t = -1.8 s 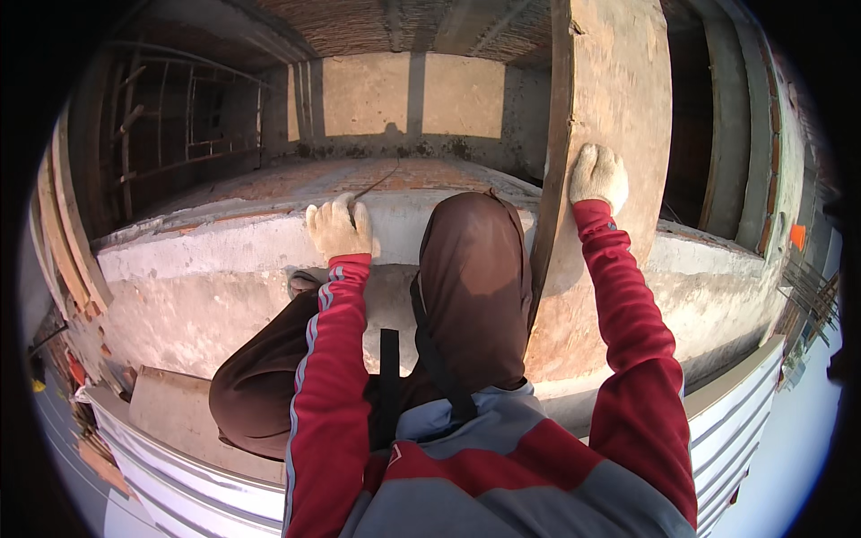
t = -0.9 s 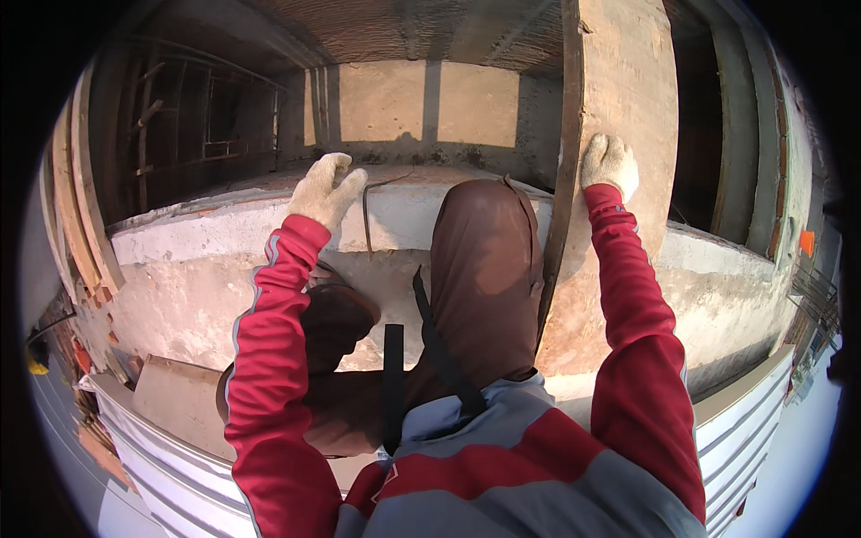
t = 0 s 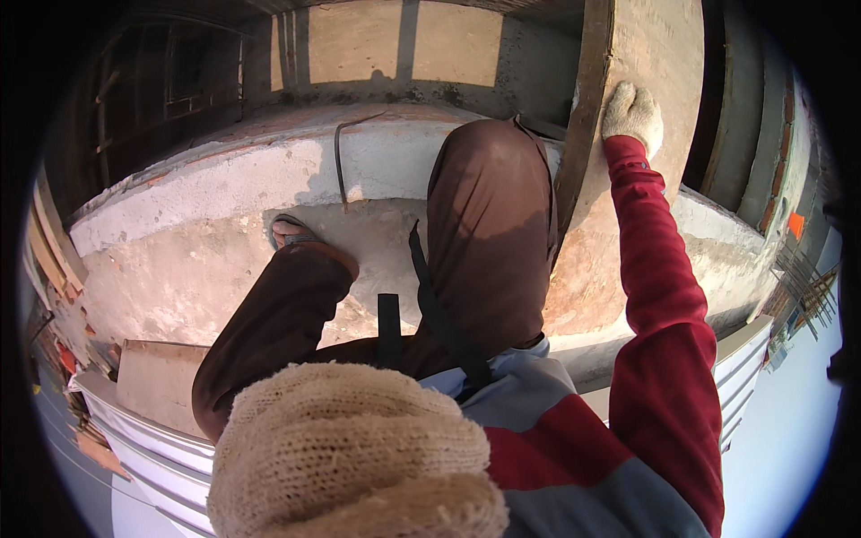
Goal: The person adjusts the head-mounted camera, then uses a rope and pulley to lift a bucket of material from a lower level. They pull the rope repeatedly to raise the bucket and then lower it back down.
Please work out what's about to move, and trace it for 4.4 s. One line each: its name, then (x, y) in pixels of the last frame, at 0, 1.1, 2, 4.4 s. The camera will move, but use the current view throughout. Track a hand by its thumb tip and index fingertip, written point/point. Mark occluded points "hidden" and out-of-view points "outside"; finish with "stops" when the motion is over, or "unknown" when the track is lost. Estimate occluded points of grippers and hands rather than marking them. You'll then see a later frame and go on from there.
left hand: (452, 537)/(467, 456) (432, 334)/(420, 290) stops

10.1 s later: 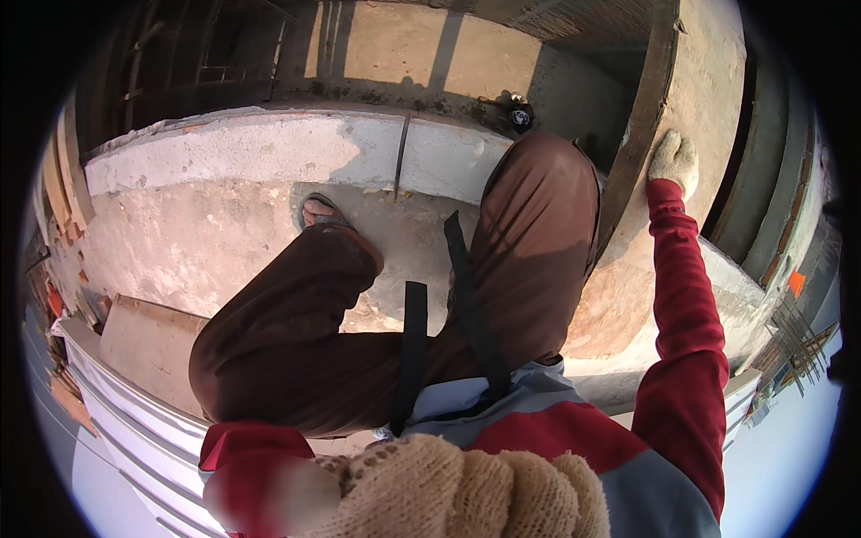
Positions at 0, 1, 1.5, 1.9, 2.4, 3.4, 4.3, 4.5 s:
long hooked metal rod: (402, 145) (415, 138) (402, 115) (404, 111) (415, 103) (418, 94) (424, 110) (428, 110)
left hand: (508, 507)/(523, 475) (396, 339)/(357, 317) (388, 335)/(366, 308) (415, 345)/(400, 323) (379, 316)/(374, 302) (327, 135)/(333, 176) (322, 118)/(327, 158) (319, 117)/(322, 149)
right hand: (670, 132)/(672, 140) (408, 124)/(435, 134) (433, 124)/(448, 147) (432, 135)/(450, 158) (440, 128)/(428, 158) (444, 126)/(440, 147) (437, 106)/(425, 136) (432, 106)/(423, 137)

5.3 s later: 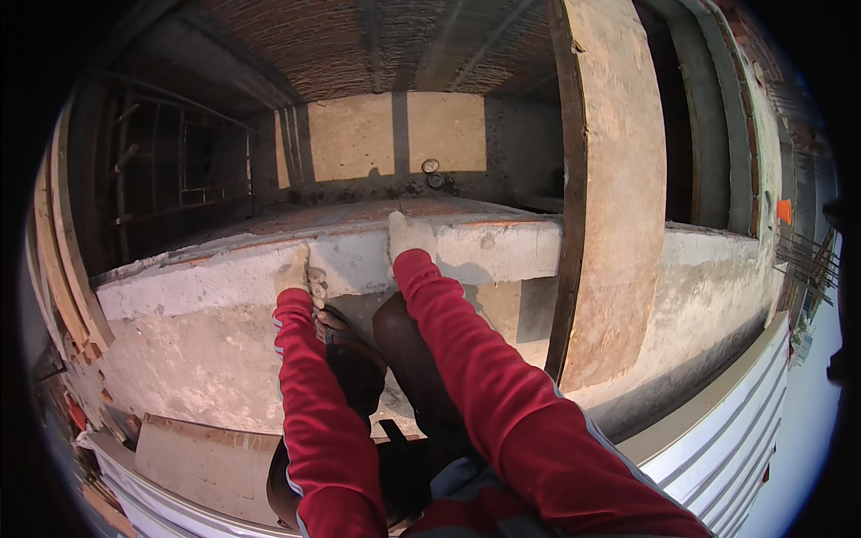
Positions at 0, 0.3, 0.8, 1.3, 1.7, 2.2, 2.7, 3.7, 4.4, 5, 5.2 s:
long hooked metal rod: (400, 207) (398, 205) (397, 205) (400, 207) (404, 206) (404, 207) (403, 209) (429, 172) (404, 165) (400, 172) (391, 175)
left hand: (301, 241)/(315, 272) (303, 241)/(315, 270) (302, 240)/(313, 268) (301, 242)/(313, 272) (299, 240)/(314, 271) (302, 242)/(313, 273) (301, 240)/(313, 268) (245, 237)/(239, 234) (243, 245)/(239, 238) stops
right hand: (399, 216)/(395, 238) (398, 215)/(396, 238) (396, 215)/(395, 238) (397, 215)/(393, 239) (397, 215)/(392, 246) (395, 216)/(392, 243) (395, 214)/(394, 243) (434, 168)/(442, 185) (423, 171)/(429, 172) (413, 180)/(420, 178) (407, 185)/(412, 184)

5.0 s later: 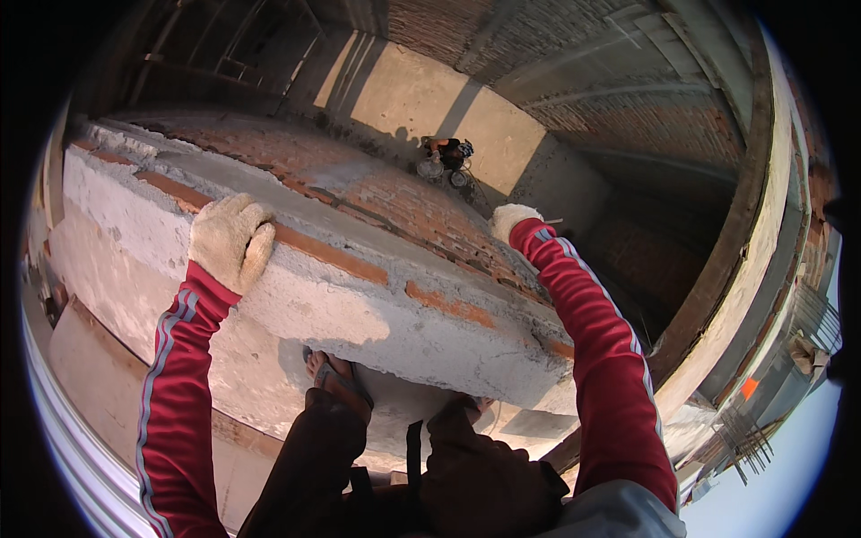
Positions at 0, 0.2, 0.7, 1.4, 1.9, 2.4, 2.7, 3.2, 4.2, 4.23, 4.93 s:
long hooked metal rod: (487, 206) (473, 199) (459, 188) (452, 176) (463, 205) (574, 293) hidden hidden hidden hidden hidden
bucket of mortar: (429, 169) (429, 169) (429, 169) (429, 169) (429, 169) (442, 287) hidden hidden hidden hidden hidden
left hand: (268, 228)/(266, 215) (267, 228)/(264, 218) (270, 228)/(264, 220) (272, 227)/(265, 220) (274, 224)/(269, 217) (174, 418)/(172, 398) outside outside unknown
right hand: (498, 226)/(502, 224) (486, 225)/(488, 223) (463, 200)/(472, 199) (465, 184)/(476, 182) (479, 222)/(490, 218) (626, 315)/(625, 299) unknown

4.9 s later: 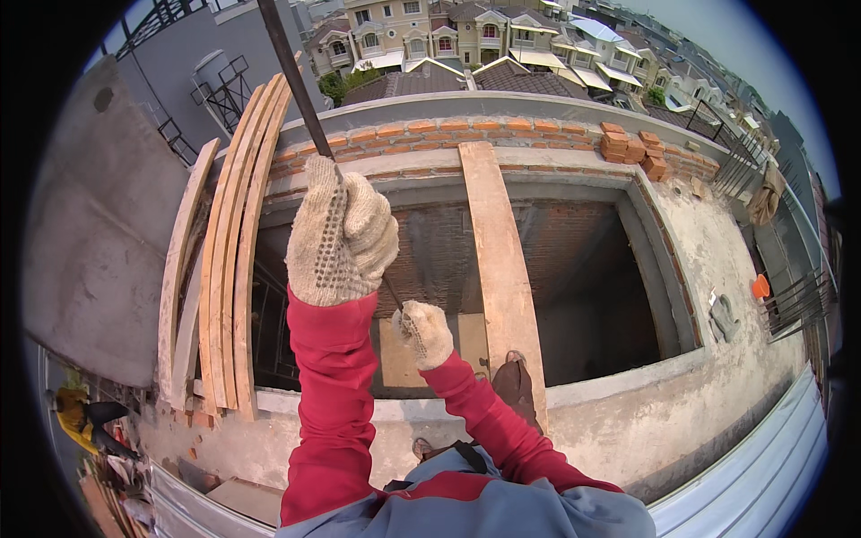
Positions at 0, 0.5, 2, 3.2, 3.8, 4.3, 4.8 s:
long hooked metal rod: (323, 145) (453, 187) (376, 244) (287, 298) (197, 486) (161, 514) outside
bucket of mortar: hidden hidden (421, 375) (306, 412) (264, 511) outside outside
left hand: (306, 155)/(349, 225) (430, 328)/(439, 319) (365, 283)/(396, 308) (201, 262)/(249, 282) (141, 455)/(109, 433) (176, 514)/(196, 513) outside
right hand: (408, 310)/(398, 311) (446, 203)/(409, 220) (422, 261)/(399, 261) (298, 211)/(294, 274) unknown

